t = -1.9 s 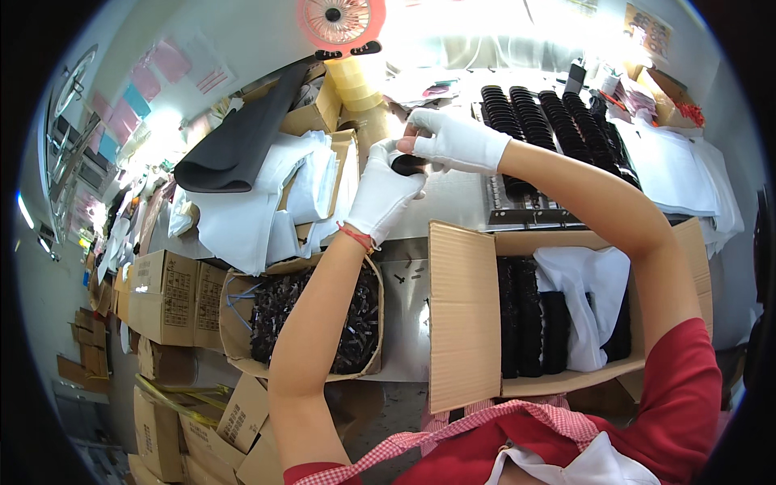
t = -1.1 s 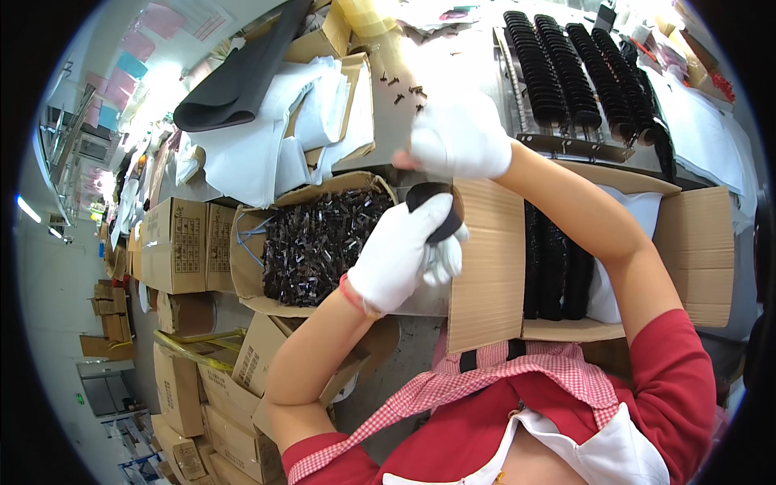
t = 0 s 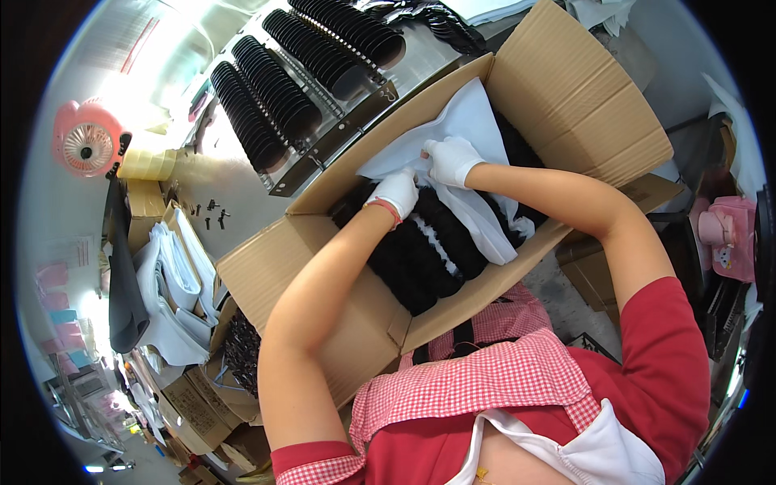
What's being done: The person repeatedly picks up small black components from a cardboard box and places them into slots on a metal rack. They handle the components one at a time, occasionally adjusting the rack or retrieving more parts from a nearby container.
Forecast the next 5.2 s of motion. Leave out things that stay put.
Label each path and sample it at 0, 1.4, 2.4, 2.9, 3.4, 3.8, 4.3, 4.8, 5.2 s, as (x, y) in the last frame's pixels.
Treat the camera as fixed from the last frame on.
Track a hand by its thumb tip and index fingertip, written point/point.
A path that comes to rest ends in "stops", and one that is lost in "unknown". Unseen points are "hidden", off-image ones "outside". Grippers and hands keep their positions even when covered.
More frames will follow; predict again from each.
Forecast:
stack of dark lenses: hidden (356, 150) (331, 133) (350, 132) (353, 124) (338, 138) (358, 129) (350, 128) (350, 136)
left hand: (414, 185)/(410, 180) (322, 116)/(336, 103) (302, 114)/(324, 101) (366, 124)/(358, 117) (364, 125)/(364, 118) (296, 115)/(310, 107) (376, 132)/(361, 124) (366, 131)/(353, 122) (309, 106)/(313, 102)
right hand: (431, 170)/(428, 156) (357, 149)/(329, 122) (334, 140)/(310, 112) (326, 35)/(311, 20) (309, 20)/(292, 9) (320, 111)/(306, 98) (303, 29)/(282, 18) (308, 21)/(302, 19) (328, 55)/(314, 44)

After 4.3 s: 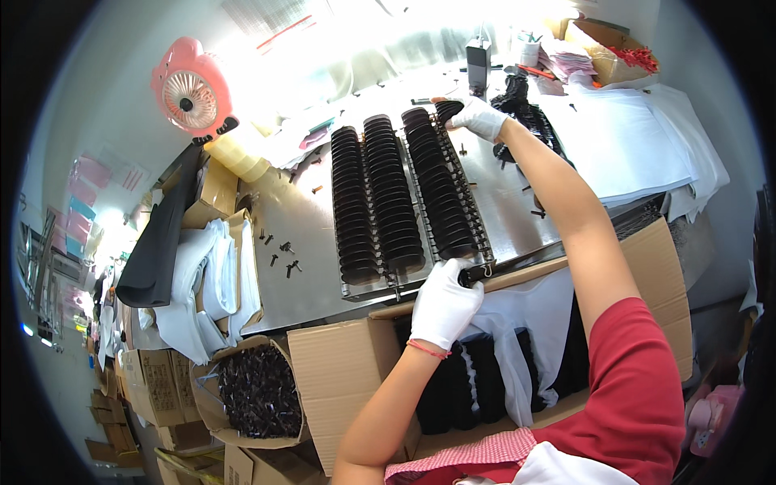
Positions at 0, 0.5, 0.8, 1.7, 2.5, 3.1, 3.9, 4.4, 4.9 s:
dark lens: (542, 195) (542, 195) (542, 195) (542, 195) (543, 185) (472, 308) hidden hidden hidden
stack of dark lenses: (392, 190) (392, 190) (392, 190) (392, 190) (392, 190) (392, 190) (392, 190) (407, 231) (394, 221)
white foam liner sheet: (519, 321) (519, 321) (519, 321) (532, 306) (528, 313) (505, 349) stops
left hand: (478, 283)/(467, 265) (470, 277)/(461, 260) (443, 244)/(444, 235) (476, 335)/(483, 325) (512, 319)/(508, 304) (477, 299)/(484, 291) (500, 342)/(485, 332) (403, 302)/(399, 281) (406, 280)/(392, 262)
right hand: (448, 129)/(432, 103) (451, 119)/(446, 113) (478, 197)/(469, 176) (513, 327)/(502, 309) (539, 202)/(546, 201) (500, 288)/(495, 309) (399, 254)/(411, 200) (407, 258)/(397, 223) (401, 237)/(380, 224)

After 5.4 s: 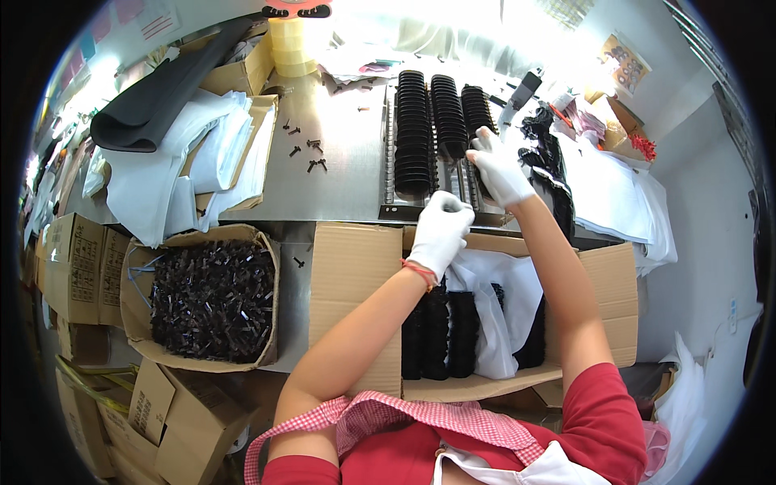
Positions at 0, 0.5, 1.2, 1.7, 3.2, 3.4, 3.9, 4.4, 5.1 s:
stack of dark lenses: (452, 209) (453, 204) (453, 197) hidden (467, 219) (469, 218) (483, 206) (503, 267) hidden
stack of dark lenses: (413, 133) (413, 133) (413, 133) (413, 133) (413, 133) (413, 133) (413, 133) (413, 133) (387, 166)
left hand: (471, 210)/(463, 209) (453, 219)/(453, 215) (426, 164)/(434, 160) (455, 221)/(452, 220) (470, 228)/(459, 214) (471, 228)/(460, 214) (453, 173)/(471, 166) (496, 261)/(501, 253) (399, 189)/(381, 151)
right hand: (470, 151)/(481, 130) (439, 160)/(438, 131) (444, 206)/(425, 190) (435, 114)/(438, 96) (425, 98)/(431, 91) (432, 105)/(436, 107) (476, 213)/(475, 177) (504, 278)/(505, 257) (434, 224)/(438, 206)

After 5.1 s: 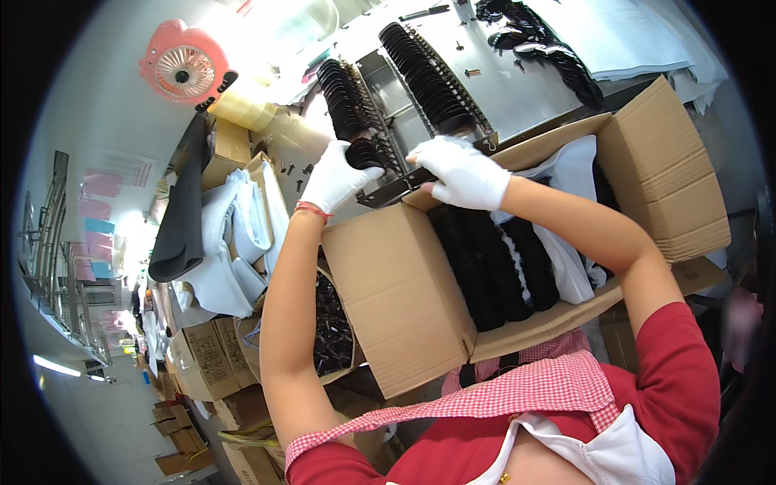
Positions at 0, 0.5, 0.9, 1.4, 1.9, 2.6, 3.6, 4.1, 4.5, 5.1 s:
stack of dark lenses: (363, 155) (374, 165) (387, 176) (395, 218) (379, 229) (373, 230) (344, 309) (290, 362) (282, 352) (421, 154)
left hand: (381, 170)/(349, 148) (349, 160)/(340, 155) (400, 178)/(396, 173) (402, 211)/(404, 204) (412, 234)/(379, 221) (387, 233)/(389, 224) (331, 309)/(335, 303) (288, 358)/(300, 346) (278, 349)/(280, 334) (348, 131)/(329, 107)
right hand: (425, 183)/(417, 165) (427, 167)/(419, 169) (387, 181)/(379, 147) (388, 194)/(406, 183) (361, 211)/(370, 197) (357, 209)/(383, 201) (317, 313)/(315, 305) (253, 320)/(273, 335) (293, 372)/(238, 329) (413, 164)/(397, 142)

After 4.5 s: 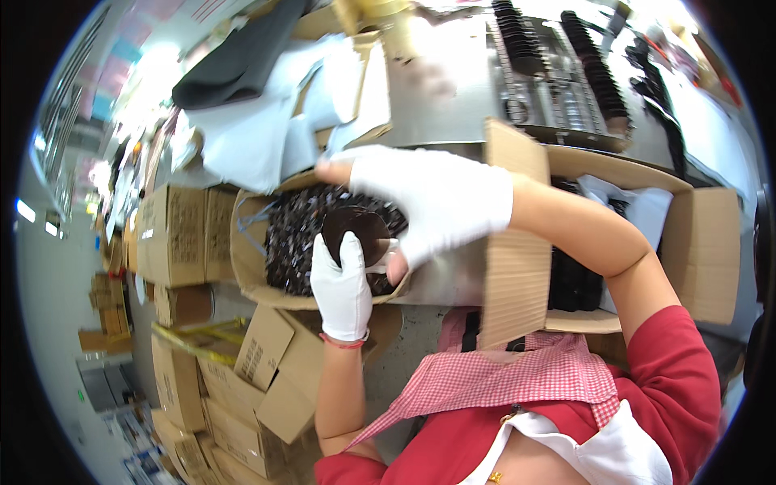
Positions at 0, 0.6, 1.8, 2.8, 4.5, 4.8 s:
stack of dark lenses: (356, 235) (584, 121) (564, 124) (566, 120) (611, 206) (608, 205)
left hand: (347, 230)/(345, 214) (517, 60)/(499, 31) (503, 44)/(487, 16) (509, 33)/(500, 19) (592, 225)/(587, 206) (585, 227)/(584, 211)
right hand: (382, 267)/(324, 171) (570, 123)/(573, 98) (555, 129)/(560, 110) (556, 126)/(562, 96) (602, 230)/(606, 224) (608, 233)/(605, 226)

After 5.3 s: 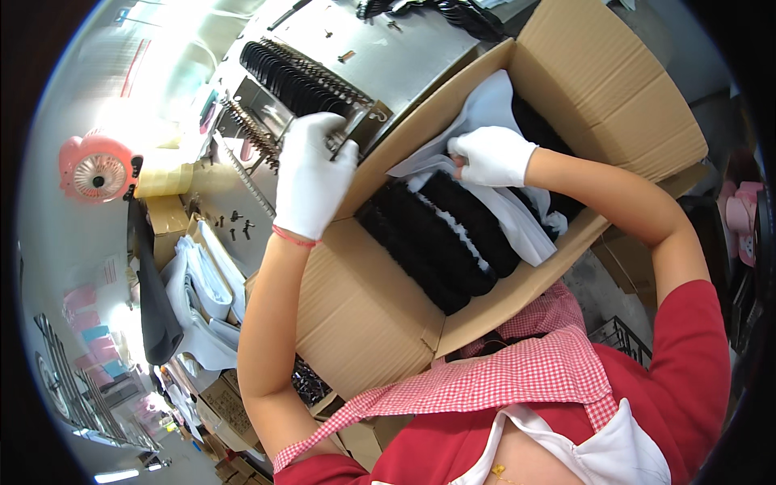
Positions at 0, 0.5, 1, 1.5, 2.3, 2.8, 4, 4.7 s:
stack of dark lenses: (291, 82) (328, 104) (294, 131) (321, 143) (305, 135) (304, 133) (305, 138) (298, 122)
white foam liner sheet: (473, 145) (487, 131) stops
left hand: (357, 148)/(337, 120) (356, 113)/(322, 114) (299, 144)/(290, 133) (301, 99)/(272, 92) (289, 132)/(298, 135) (277, 83)/(257, 76) (263, 68)/(245, 55) (291, 108)/(296, 101)
right hand: (460, 175)/(465, 167) (344, 203)/(314, 177) (326, 191)/(309, 128) (320, 158)/(305, 143) (303, 158)/(284, 113) (308, 142)/(292, 125) (311, 148)/(294, 134) (300, 147)/(294, 100)

